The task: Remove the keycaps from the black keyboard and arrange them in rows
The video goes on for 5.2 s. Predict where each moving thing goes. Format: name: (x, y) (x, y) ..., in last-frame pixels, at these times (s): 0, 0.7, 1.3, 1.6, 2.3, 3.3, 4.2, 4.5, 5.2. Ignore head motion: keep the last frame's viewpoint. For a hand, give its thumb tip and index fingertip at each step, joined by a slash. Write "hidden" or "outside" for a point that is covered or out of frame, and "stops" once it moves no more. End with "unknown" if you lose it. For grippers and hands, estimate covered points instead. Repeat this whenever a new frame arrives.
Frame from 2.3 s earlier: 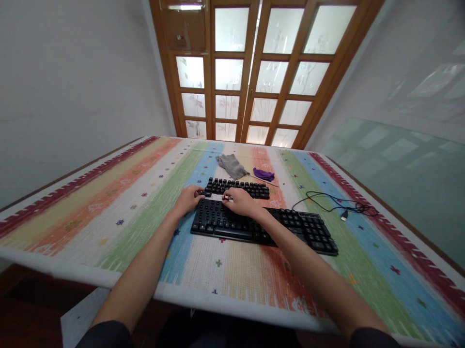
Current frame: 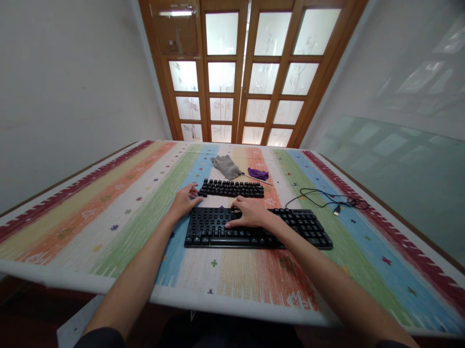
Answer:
wire keycap puller: (232, 206) (232, 206) (232, 206) (234, 205) (232, 201) (203, 221) (220, 203) (222, 204) (227, 205)
left hand: (202, 198)/(200, 187) (203, 198)/(202, 198) (206, 196)/(202, 197) (206, 196)/(201, 195) (200, 204)/(200, 205) (199, 247)/(201, 229) (203, 233)/(204, 225) (210, 228)/(211, 217) (213, 219)/(213, 215)
right hand: (226, 228)/(232, 210) (226, 227)/(232, 211) (226, 227)/(232, 211) (227, 216)/(233, 208) (228, 202)/(231, 207) (198, 226)/(204, 233) (211, 203)/(215, 211) (216, 205)/(217, 210) (226, 205)/(225, 212)

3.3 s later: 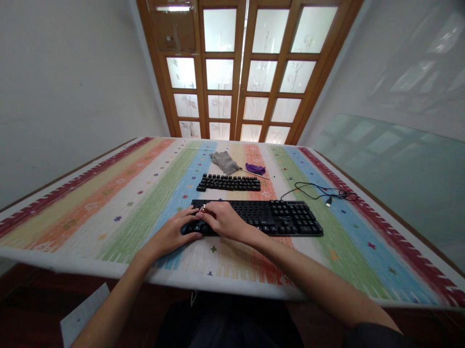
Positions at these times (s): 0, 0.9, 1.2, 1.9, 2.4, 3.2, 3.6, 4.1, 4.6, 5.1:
wire keycap puller: (203, 210) (219, 193) (221, 194) (225, 196) (230, 189) (235, 190) (234, 191) (223, 197) (207, 207) (225, 192)
black keycap: hidden hidden hidden (196, 206) (207, 187) stops
left hand: (199, 235)/(201, 219) (203, 221)/(204, 215) (209, 217)/(210, 207) (212, 209)/(212, 206) (207, 190)/(204, 186) (211, 193)/(211, 193) (209, 191)/(210, 190) (207, 203)/(207, 204) (205, 207)/(207, 208) (205, 207)/(208, 204)
right hand: (198, 215)/(204, 222) (210, 194)/(214, 201) (215, 195)/(215, 200) (224, 195)/(223, 202) (237, 181)/(232, 187) (242, 181)/(237, 187) (240, 181)/(236, 189) (216, 200)/(218, 209) (203, 212)/(209, 220) (218, 189)/(220, 198)

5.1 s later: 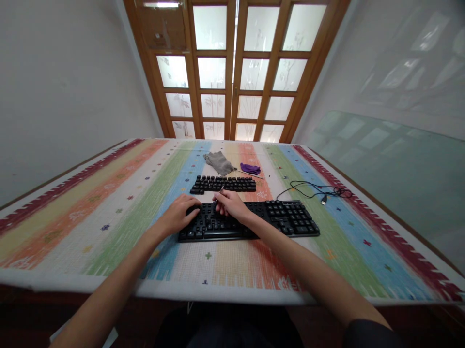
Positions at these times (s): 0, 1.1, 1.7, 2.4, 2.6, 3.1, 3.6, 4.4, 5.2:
wire keycap puller: (219, 195) (233, 193) (236, 196) (235, 199) (235, 198) (226, 207) (220, 205) (230, 200) (230, 201)
black keycap: hidden (209, 181) (209, 192) (206, 191) (205, 189) (205, 191) (205, 191) (205, 191) hidden
left hand: (199, 211)/(202, 208) (211, 184)/(209, 180) (209, 197)/(211, 197) (208, 194)/(206, 194) (207, 193)/(206, 187) (203, 202)/(203, 204) (205, 207)/(205, 208) (209, 205)/(209, 202) (218, 209)/(217, 208)
right hand: (212, 192)/(213, 201) (239, 191)/(234, 193) (242, 193)/(237, 195) (237, 198)/(233, 201) (238, 199)/(232, 200) (221, 209)/(221, 217) (212, 209)/(213, 216) (227, 198)/(227, 202) (233, 198)/(230, 199)

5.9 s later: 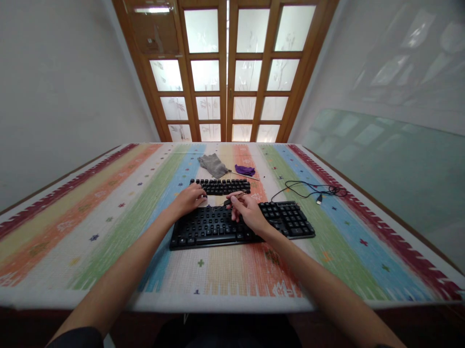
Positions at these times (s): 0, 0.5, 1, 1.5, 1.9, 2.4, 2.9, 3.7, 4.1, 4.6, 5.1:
wire keycap puller: (227, 202) (228, 204) (228, 204) (228, 208) (221, 212) (216, 210) (221, 205) stops
left hand: (205, 199)/(205, 200) (205, 198)/(205, 200) (203, 198)/(204, 199) (204, 202)/(204, 203) (208, 206)/(207, 210) (207, 208)/(207, 212) (207, 209)/(207, 212) (212, 216)/(217, 202) (214, 218)/(214, 211) (216, 215)/(217, 211) (216, 211)/(218, 208)
right hand: (230, 197)/(228, 199) (228, 200)/(225, 203) (227, 202)/(224, 205) (223, 210)/(224, 216) (214, 219)/(215, 224) (208, 217)/(212, 224) (212, 207)/(216, 215) (225, 206)/(220, 205) (228, 212)/(220, 210) stops

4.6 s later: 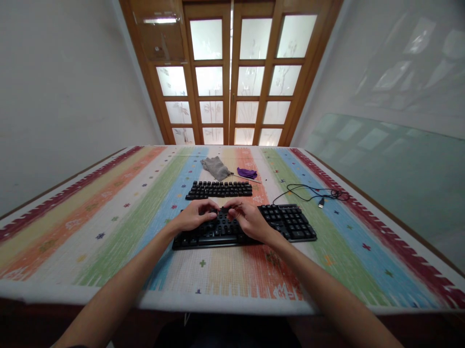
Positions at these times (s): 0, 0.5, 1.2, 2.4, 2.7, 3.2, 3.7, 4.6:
wire keycap puller: (224, 210) (223, 209) (229, 206) (235, 204) (234, 206) (230, 212) (220, 211) (231, 204)
black keycap: (217, 213) (216, 211) (220, 208) (209, 197) stops
left hand: (218, 216)/(219, 212) (218, 212)/(220, 209) (222, 213)/(221, 207) (211, 199)/(211, 200) (209, 200)/(210, 199) (211, 213)/(210, 213) (209, 213)/(211, 213) (217, 220)/(220, 213)
right hand: (229, 211)/(224, 210) (231, 211)/(224, 209) (233, 204)/(229, 205) (237, 200)/(235, 203) (235, 204)/(233, 207) (224, 217)/(224, 219) (216, 217)/(216, 221) (231, 203)/(229, 204)

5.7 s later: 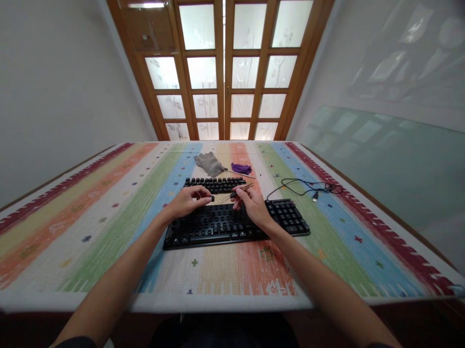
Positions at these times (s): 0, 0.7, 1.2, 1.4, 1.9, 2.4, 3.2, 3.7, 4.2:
wire keycap puller: (233, 194) (232, 200) (231, 202) (231, 202) (232, 204) (232, 209) (217, 208) (231, 202) (231, 202)
left hand: (212, 199)/(210, 200) (209, 201)/(209, 201) (209, 201)/(210, 201) (208, 200)/(209, 200) (207, 197)/(208, 197) (213, 209)/(211, 211) (213, 216)/(210, 221) (215, 224)/(218, 217) (217, 213)/(213, 210)
right hand: (236, 189)/(234, 192) (233, 195)/(230, 197) (232, 197)/(230, 198) (232, 197)/(230, 199) (231, 200)/(229, 203) (225, 215)/(226, 220) (212, 211)/(217, 218) (228, 201)/(226, 205) (231, 197)/(230, 201)

